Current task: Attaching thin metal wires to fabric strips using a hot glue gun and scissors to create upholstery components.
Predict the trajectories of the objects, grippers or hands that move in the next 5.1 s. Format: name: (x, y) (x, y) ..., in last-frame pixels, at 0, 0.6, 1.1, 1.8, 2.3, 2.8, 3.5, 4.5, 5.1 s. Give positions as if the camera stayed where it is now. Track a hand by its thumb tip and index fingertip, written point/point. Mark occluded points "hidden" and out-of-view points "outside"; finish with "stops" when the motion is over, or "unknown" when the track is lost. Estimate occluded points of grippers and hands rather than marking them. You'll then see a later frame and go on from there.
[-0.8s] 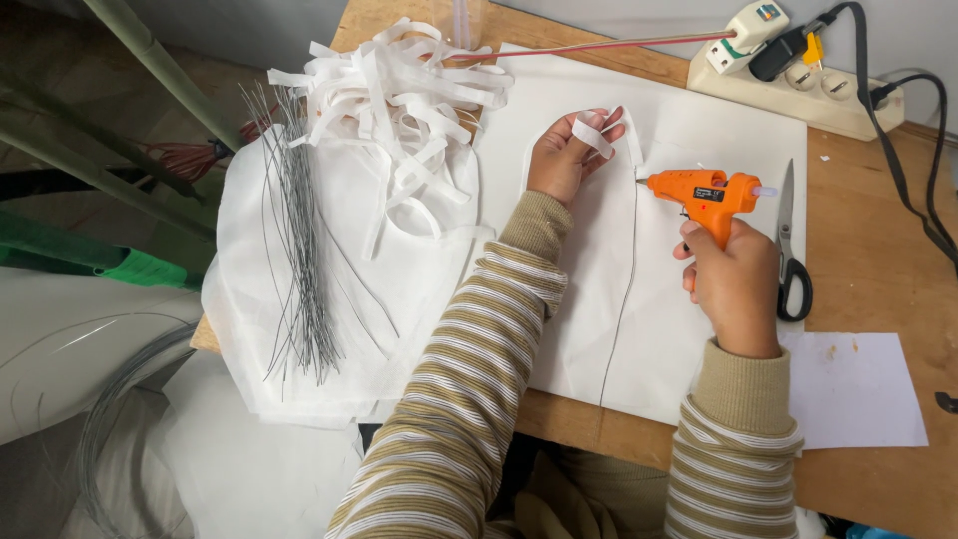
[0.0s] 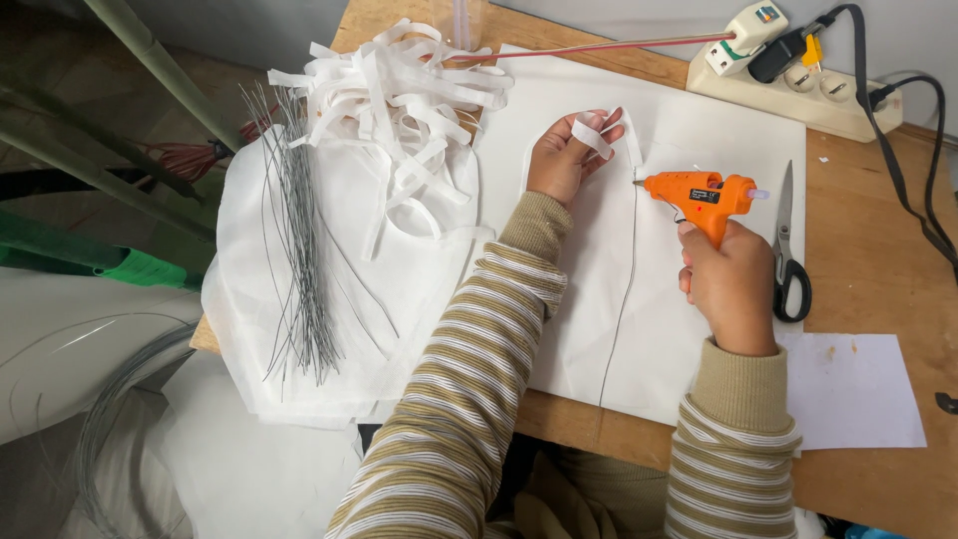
right hand: (688, 227)/(684, 254) (689, 227)/(681, 254) (692, 230)/(686, 258) (693, 229)/(690, 252) (693, 231)/(698, 259) (692, 234)/(701, 262) (690, 230)/(692, 257) (693, 233)/(691, 256) (692, 236)/(701, 266)

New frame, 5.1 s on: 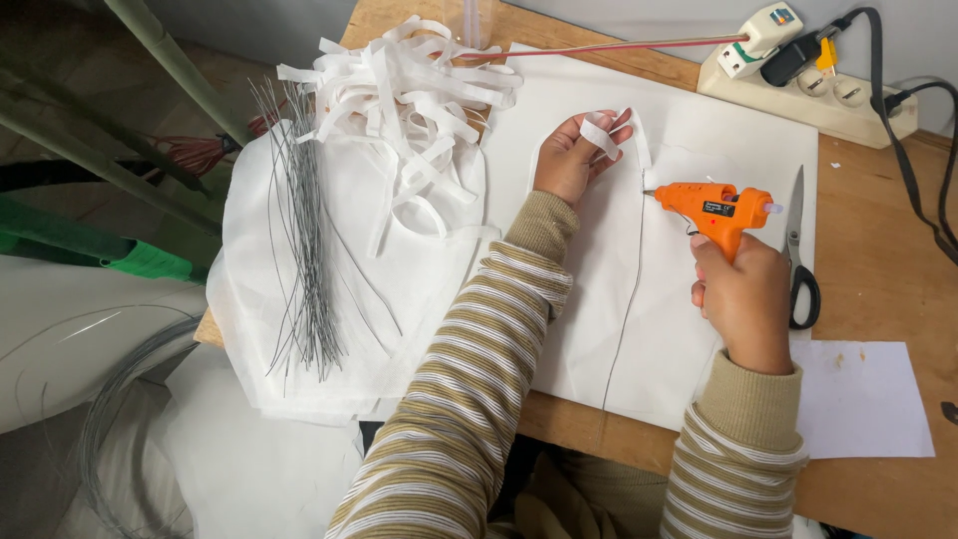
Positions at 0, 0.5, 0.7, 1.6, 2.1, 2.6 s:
orange hot glue gun: (716, 207) (720, 208) (714, 202) (717, 213) (807, 356) (879, 412)
white fabric strip: (626, 121) (627, 122) (625, 122) (624, 122) (636, 133) (642, 177)
left hand: (608, 116)/(613, 120) (608, 116)/(613, 120) (608, 116)/(613, 120) (607, 115)/(612, 119) (618, 123)/(622, 123) (655, 166)/(669, 166)
right hand: (701, 240)/(709, 270) (706, 242)/(709, 268) (700, 235)/(700, 260) (705, 246)/(708, 276) (816, 384)/(800, 389) (877, 430)/(954, 460)

